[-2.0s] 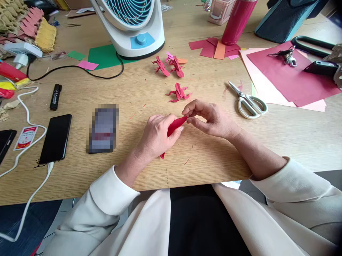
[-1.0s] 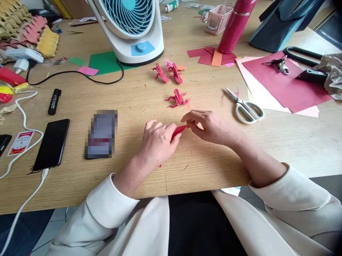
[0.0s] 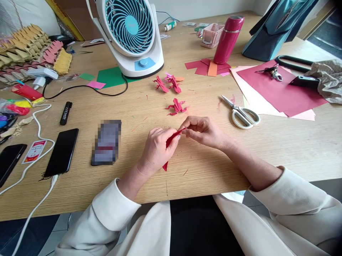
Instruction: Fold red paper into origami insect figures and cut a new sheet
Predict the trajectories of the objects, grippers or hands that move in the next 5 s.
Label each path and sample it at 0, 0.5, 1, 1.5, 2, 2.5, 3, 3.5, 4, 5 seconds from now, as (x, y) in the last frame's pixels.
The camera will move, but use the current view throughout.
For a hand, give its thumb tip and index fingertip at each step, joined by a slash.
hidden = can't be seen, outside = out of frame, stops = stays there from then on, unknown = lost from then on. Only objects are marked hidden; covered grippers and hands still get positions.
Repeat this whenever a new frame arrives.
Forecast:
red folded origami paper: (170, 140) (172, 152) (174, 152) (175, 149) (175, 149) (175, 147) (167, 141) (168, 143) (174, 145) (184, 145)
left hand: (178, 136)/(178, 140) (179, 137)/(183, 135) (180, 137)/(179, 142) (183, 137)/(182, 138) (182, 138)/(184, 135) (184, 138)/(184, 139) (176, 129)/(171, 128) (179, 132)/(175, 132) (176, 135)/(172, 133) (177, 135)/(185, 129)
right hand: (182, 134)/(182, 134) (183, 130)/(184, 132) (181, 134)/(183, 133) (180, 131)/(186, 132) (183, 128)/(189, 131) (184, 135)/(187, 135) (178, 139)/(178, 133) (175, 140)/(179, 137) (182, 137)/(181, 137) (184, 131)/(181, 132)

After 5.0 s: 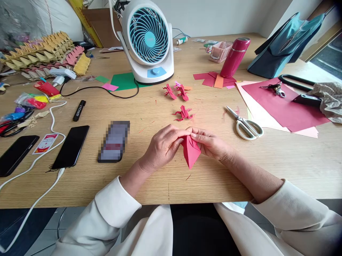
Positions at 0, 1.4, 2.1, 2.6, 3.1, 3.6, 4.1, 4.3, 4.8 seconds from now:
red folded origami paper: (190, 149) (192, 154) (179, 152) (184, 140) stops
left hand: (184, 139)/(192, 135) (186, 141)/(189, 140) (184, 138)/(183, 142) (184, 140)/(186, 136) (180, 137)/(179, 136) (180, 135)/(180, 138) (178, 135)/(179, 139) (179, 135)/(179, 139) (179, 135)/(180, 135)
right hand: (191, 136)/(188, 137) (188, 137)/(188, 140) (184, 145)/(186, 144) (188, 137)/(190, 137) (194, 130)/(197, 132) (188, 134)/(189, 136) (187, 134)/(187, 136) (187, 134)/(188, 136) (188, 135)/(188, 140)

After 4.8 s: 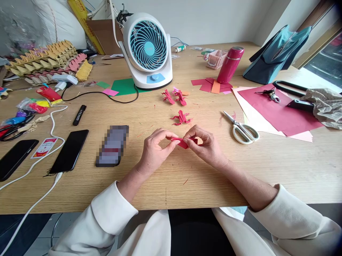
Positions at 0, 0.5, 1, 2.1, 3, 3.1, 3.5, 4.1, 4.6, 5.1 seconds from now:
red folded origami paper: (182, 143) (182, 145) (184, 144) (182, 146) (184, 144) (184, 144) (189, 137) (187, 134) (185, 133) (185, 133)
left hand: (176, 140)/(177, 139) (179, 142)/(180, 141) (178, 140)/(178, 145) (179, 141)/(176, 147) (179, 141)/(178, 146) (179, 142)/(177, 146) (175, 137)/(173, 143) (179, 137)/(182, 143) (183, 145)/(179, 144) (181, 145)/(181, 144)
right hand: (185, 139)/(185, 144) (184, 142)/(181, 144) (184, 143)/(181, 143) (183, 142)/(185, 145) (186, 138)/(189, 141) (186, 138)/(188, 142) (200, 123)/(193, 128) (187, 138)/(188, 140) (185, 137)/(186, 140) (185, 136)/(188, 132)

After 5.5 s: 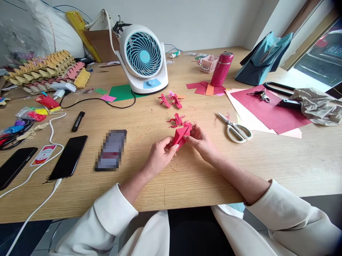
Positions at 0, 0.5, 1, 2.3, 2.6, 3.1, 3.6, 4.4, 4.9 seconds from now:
red folded origami paper: (181, 134) (179, 134) (180, 137) (182, 137) (180, 139) (177, 141) (179, 140) (182, 141) (182, 143)
left hand: (178, 146)/(179, 145) (176, 144)/(176, 145) (177, 142)/(178, 141) (183, 147)/(181, 141) (181, 150)/(179, 140) (173, 149)/(177, 142) (174, 149)/(178, 145) (173, 151)/(181, 149) (180, 149)/(181, 150)
right hand: (183, 136)/(187, 129) (185, 133)/(188, 119) (182, 136)/(183, 127) (188, 136)/(185, 131) (188, 134)/(185, 132) (184, 134)/(182, 135) (185, 134)/(185, 138) stops

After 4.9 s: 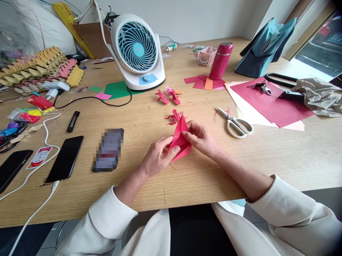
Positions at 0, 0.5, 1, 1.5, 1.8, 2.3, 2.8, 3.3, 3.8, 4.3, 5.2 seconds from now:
red folded origami paper: (181, 141) (174, 150) (174, 158) (175, 158) (174, 159) (175, 159) (175, 161) (176, 161) (174, 159) (174, 157) (179, 151)
left hand: (178, 147)/(179, 147) (173, 140)/(179, 136) (173, 141)/(183, 142) (174, 141)/(186, 152) (174, 143)/(187, 152) (178, 145)/(189, 154) (181, 149)/(191, 151) (182, 149)/(189, 153) (182, 146)/(185, 152) (181, 144)/(185, 146) (179, 144)/(180, 141)
right hand: (181, 132)/(185, 135) (176, 142)/(177, 143) (178, 140)/(179, 141) (176, 140)/(179, 141) (179, 139)/(181, 142) (181, 137)/(183, 141) (182, 137)/(183, 142) (183, 135)/(184, 141) (178, 141)/(181, 143) (177, 144)/(179, 145) (180, 144)/(178, 144)

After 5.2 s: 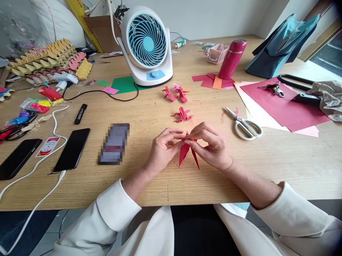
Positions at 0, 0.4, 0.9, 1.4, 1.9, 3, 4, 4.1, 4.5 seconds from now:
red folded origami paper: (186, 149) (187, 146) (182, 146) (184, 145) (183, 146) (183, 141) stops
left hand: (186, 142)/(188, 139) (189, 142)/(187, 137) (185, 138)/(182, 137) (177, 137)/(180, 137) (180, 139)/(181, 141) (180, 138)/(180, 138) (182, 139)/(184, 140) (182, 139)/(183, 141) (180, 137)/(182, 138)
right hand: (188, 141)/(186, 142) (187, 145)/(183, 142) (181, 158)/(180, 152) (184, 141)/(183, 137) (183, 143)/(185, 142) (184, 139)/(185, 139) (184, 140)/(183, 141) stops

